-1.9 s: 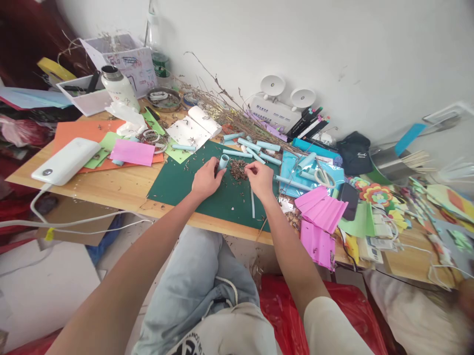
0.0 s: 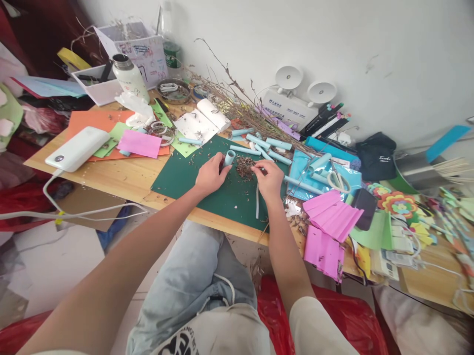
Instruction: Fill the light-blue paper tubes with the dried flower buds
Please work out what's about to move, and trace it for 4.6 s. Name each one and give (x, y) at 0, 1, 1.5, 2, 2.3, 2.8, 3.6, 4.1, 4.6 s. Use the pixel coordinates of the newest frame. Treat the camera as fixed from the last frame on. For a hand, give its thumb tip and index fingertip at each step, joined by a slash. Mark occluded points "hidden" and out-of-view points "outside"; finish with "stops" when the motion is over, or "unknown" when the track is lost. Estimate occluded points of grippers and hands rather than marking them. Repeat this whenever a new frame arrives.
thin light-blue paper stick: (257, 202) (257, 202) (257, 202) (257, 202) (257, 202) (257, 202) (261, 187) (263, 125) (247, 128)
right hand: (255, 166)/(253, 168) (255, 167)/(252, 161) (259, 162)/(257, 159) (235, 150)/(232, 147) (232, 153)/(229, 153) (240, 155)/(227, 156) (261, 180)/(262, 191) (252, 135)/(248, 136) (236, 144)/(234, 150)

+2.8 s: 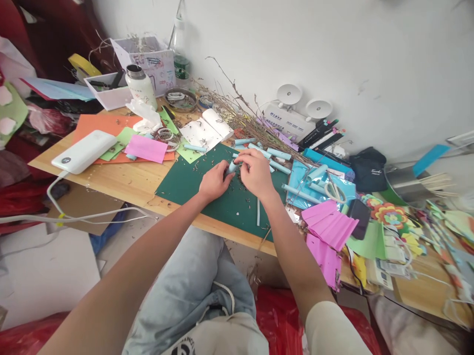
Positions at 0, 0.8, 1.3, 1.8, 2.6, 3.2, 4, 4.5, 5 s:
thin light-blue paper stick: (258, 211) (264, 195) (273, 140) (256, 141) (255, 145) (247, 143) (246, 140) (247, 137) (253, 137)
right hand: (244, 164)/(233, 165) (263, 188)/(264, 199) (258, 146)/(254, 147) (243, 154)/(240, 159) stops

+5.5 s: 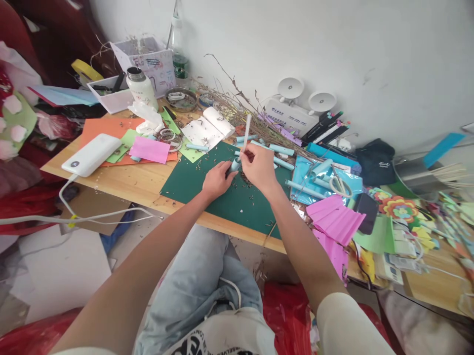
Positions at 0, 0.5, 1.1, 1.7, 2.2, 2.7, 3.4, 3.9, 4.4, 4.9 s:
thin light-blue paper stick: (247, 135) (257, 138) (250, 136) (252, 140) (257, 142) (252, 141) (261, 140) (243, 141) (263, 142) (286, 198)
right hand: (245, 153)/(241, 156) (245, 154)/(243, 157) (245, 156)/(242, 159) (244, 154)/(241, 157) (244, 154)/(242, 156) (247, 153)/(244, 157) (245, 153)/(241, 155) (242, 156)/(240, 158) (252, 149)/(250, 151) (281, 199)/(280, 204)

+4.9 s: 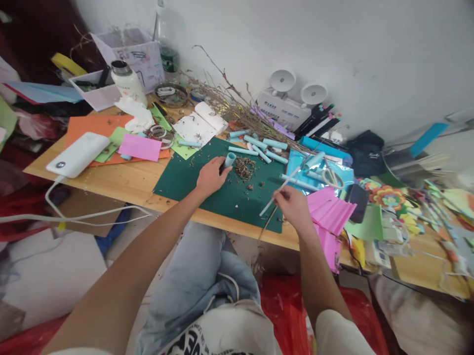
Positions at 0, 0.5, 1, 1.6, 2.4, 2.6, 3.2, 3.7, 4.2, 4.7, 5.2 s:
thin light-blue paper stick: (278, 191) (268, 193) (266, 211) stops
right hand: (274, 193)/(273, 197) (268, 190)/(270, 194) (250, 174)/(246, 172) (221, 206)/(219, 186) (247, 171)/(244, 168) (245, 170)/(241, 165) (252, 165)/(248, 164) (245, 150)/(242, 149) (236, 156)/(231, 157) (241, 159)/(232, 159) (242, 153)/(236, 149)

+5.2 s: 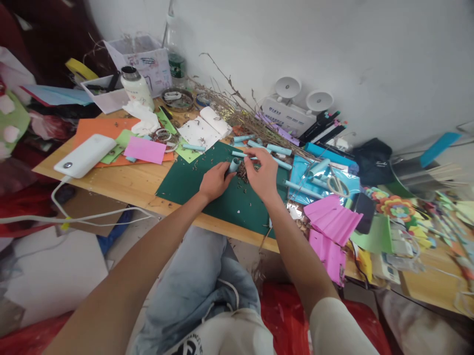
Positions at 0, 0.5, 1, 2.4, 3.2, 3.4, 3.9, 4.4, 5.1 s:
right hand: (246, 158)/(240, 154) (252, 168)/(248, 164) (251, 171)/(249, 168) (259, 169)/(254, 171) (259, 172)/(252, 171) (260, 174)/(251, 175) (256, 171)/(253, 170) (258, 168)/(255, 168) (243, 156)/(240, 157)

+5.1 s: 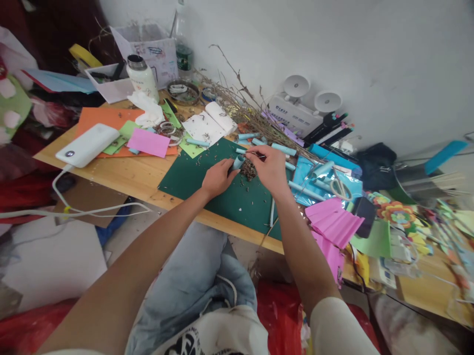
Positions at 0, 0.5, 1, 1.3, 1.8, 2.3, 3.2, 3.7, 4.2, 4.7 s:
wide light-blue paper tube: (238, 163) (237, 164) (237, 163) (238, 162) (234, 159) (224, 152) (193, 131) (219, 146) (229, 154) (237, 159)
left hand: (238, 171)/(235, 169) (238, 171)/(235, 168) (238, 170)/(235, 169) (238, 170)/(234, 167) (234, 167)/(232, 165) (227, 157)/(225, 156) (201, 136)/(197, 133) (222, 154)/(220, 152) (230, 162)/(228, 158) (237, 166)/(234, 161)
right hand: (248, 153)/(245, 154) (246, 156)/(241, 155) (248, 165)/(238, 162) (260, 162)/(252, 159) (246, 171)/(242, 171) (240, 181)/(237, 173) (197, 165)/(211, 151) (252, 170)/(257, 160) (258, 167)/(255, 159) (259, 164)/(255, 161)

